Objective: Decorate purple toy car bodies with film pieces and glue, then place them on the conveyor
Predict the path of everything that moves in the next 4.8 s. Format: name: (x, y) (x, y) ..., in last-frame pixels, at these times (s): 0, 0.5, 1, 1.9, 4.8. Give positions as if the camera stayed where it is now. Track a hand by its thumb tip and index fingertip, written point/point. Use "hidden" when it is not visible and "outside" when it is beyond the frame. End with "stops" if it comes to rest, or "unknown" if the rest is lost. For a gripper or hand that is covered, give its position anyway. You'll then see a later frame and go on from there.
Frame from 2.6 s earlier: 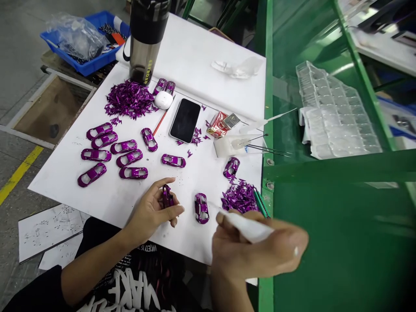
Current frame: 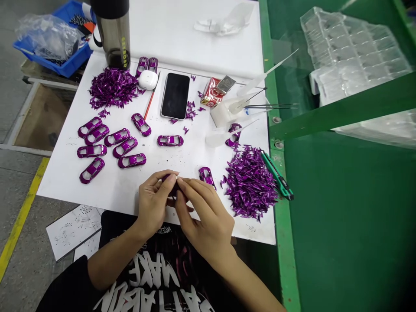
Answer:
purple toy car body: (172, 186) (157, 207) (143, 227) (161, 222) (163, 173)
white glue bottle with thin nozzle: (216, 140) (216, 140) (216, 140) (216, 140) (237, 150)
left hand: (176, 173)/(178, 175) (161, 182)/(167, 182) (166, 255)/(150, 206) (171, 237)/(163, 234) (176, 178)/(171, 161)
right hand: (181, 191)/(174, 180) (167, 197)/(160, 186) (145, 228)/(135, 210) (164, 221)/(159, 213) (217, 137)/(222, 133)

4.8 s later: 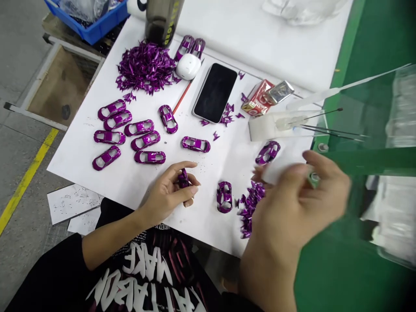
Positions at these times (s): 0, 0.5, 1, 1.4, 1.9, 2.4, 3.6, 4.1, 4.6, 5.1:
purple toy car body: (184, 179) (195, 187) (196, 185) (190, 185) (185, 186) (189, 194) (192, 201) (189, 200) (196, 202) (195, 205)
white glue bottle with thin nozzle: (281, 173) hidden hidden hidden hidden (240, 153) stops
thin dark applicator stick: (323, 114) (323, 114) (323, 114) (323, 114) (323, 114) (323, 114) (323, 114) (319, 104) (220, 204) hidden
left hand: (200, 190)/(197, 168) (200, 198)/(195, 181) (200, 199)/(194, 180) (208, 200)/(196, 177) (203, 190)/(186, 170) (215, 204)/(201, 182) (202, 217)/(199, 167) (198, 204)/(204, 193) (196, 204)/(212, 199) (200, 203)/(213, 199)
right hand: (265, 155)/(269, 150) (154, 121)/(153, 123) (136, 96)/(136, 101) (140, 95)/(140, 97) (185, 108)/(173, 115) (229, 205)/(206, 185) (205, 211)/(190, 189) (363, 90)/(359, 82) (284, 215)/(296, 209) outside

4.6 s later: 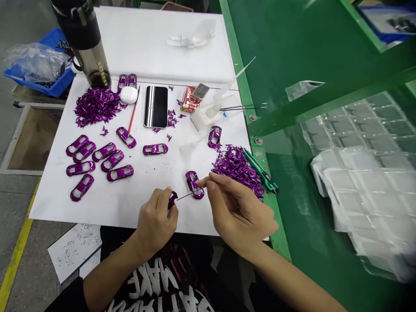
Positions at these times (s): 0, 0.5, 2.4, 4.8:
purple toy car body: (194, 185) (194, 185) (180, 178) (165, 188)
white glue bottle with thin nozzle: (188, 149) (188, 149) (188, 149) (226, 222)
thin dark applicator stick: (187, 194) hidden hidden (224, 104)
left hand: (166, 201)/(174, 192) (169, 199)/(174, 191) (184, 188)/(187, 172) (179, 196)/(167, 171)
right hand: (209, 184)/(209, 176) (266, 159)/(279, 150) outside (217, 198)/(223, 219)

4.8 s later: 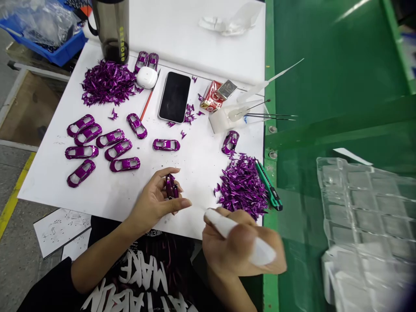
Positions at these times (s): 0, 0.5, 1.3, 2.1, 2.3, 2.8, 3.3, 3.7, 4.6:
purple toy car body: (172, 188) (170, 198) (172, 192) (179, 196) (180, 198) (168, 237) (164, 231) (165, 230) (171, 229)
white glue bottle with thin nozzle: (239, 237) (210, 158) stops
left hand: (192, 202)/(178, 171) (185, 202)/(174, 182) (176, 177)/(175, 170) (188, 180)/(181, 177) (189, 189)/(182, 181) (180, 273)/(171, 227) (177, 252)/(173, 242) (174, 258)/(167, 243) (168, 223)/(178, 206)
right hand: (246, 215)/(242, 236) (215, 171)/(219, 162) (204, 189)/(202, 185) (186, 200)/(185, 184) (180, 202)/(181, 186) (170, 249)/(163, 226) (168, 231)/(167, 224) (171, 234)/(170, 220) (184, 224)/(176, 226)

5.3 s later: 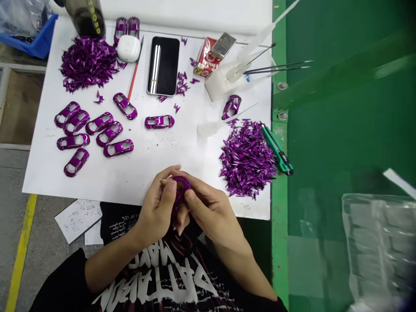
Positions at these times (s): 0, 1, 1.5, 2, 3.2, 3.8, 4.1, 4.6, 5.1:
purple toy car body: (180, 188) (162, 168) (163, 167) (164, 166) (164, 171) (172, 181) (168, 174) (166, 173) (170, 183)
white glue bottle with thin nozzle: (209, 129) (220, 169) (229, 200) (244, 148) hidden (199, 126) stops
small purple film piece: hidden hidden hidden hidden (112, 90) (179, 169) (171, 170) hidden hidden
left hand: (175, 180)/(181, 167) (177, 174)/(167, 150) (175, 171)/(166, 150) (172, 171)/(166, 149) (154, 169)/(156, 155) (179, 187)/(177, 167) (178, 181)/(172, 159) (170, 178)/(169, 160) (172, 191)/(164, 151)

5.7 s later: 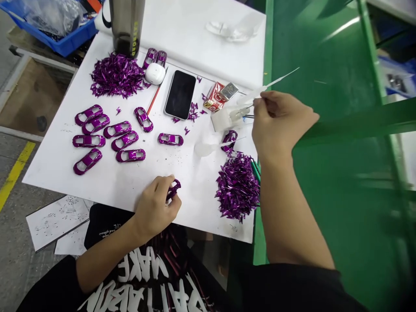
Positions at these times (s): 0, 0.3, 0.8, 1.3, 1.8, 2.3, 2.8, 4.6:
purple toy car body: (172, 190) (174, 188) (177, 188) (174, 192) (169, 192) (192, 206) outside hidden
purple toy car body: (229, 140) (229, 140) (229, 140) (229, 140) (229, 140) (229, 140) (229, 140) (170, 186)
thin dark applicator stick: (252, 105) (236, 126) (196, 179) (233, 139) (267, 104) (265, 101) stops
left hand: (173, 190)/(177, 179) (172, 188)/(178, 179) (173, 188)/(179, 179) (185, 192)/(185, 179) (168, 195)/(172, 178) (180, 199)/(191, 182) (172, 188)/(193, 189) (195, 192)/(186, 166)

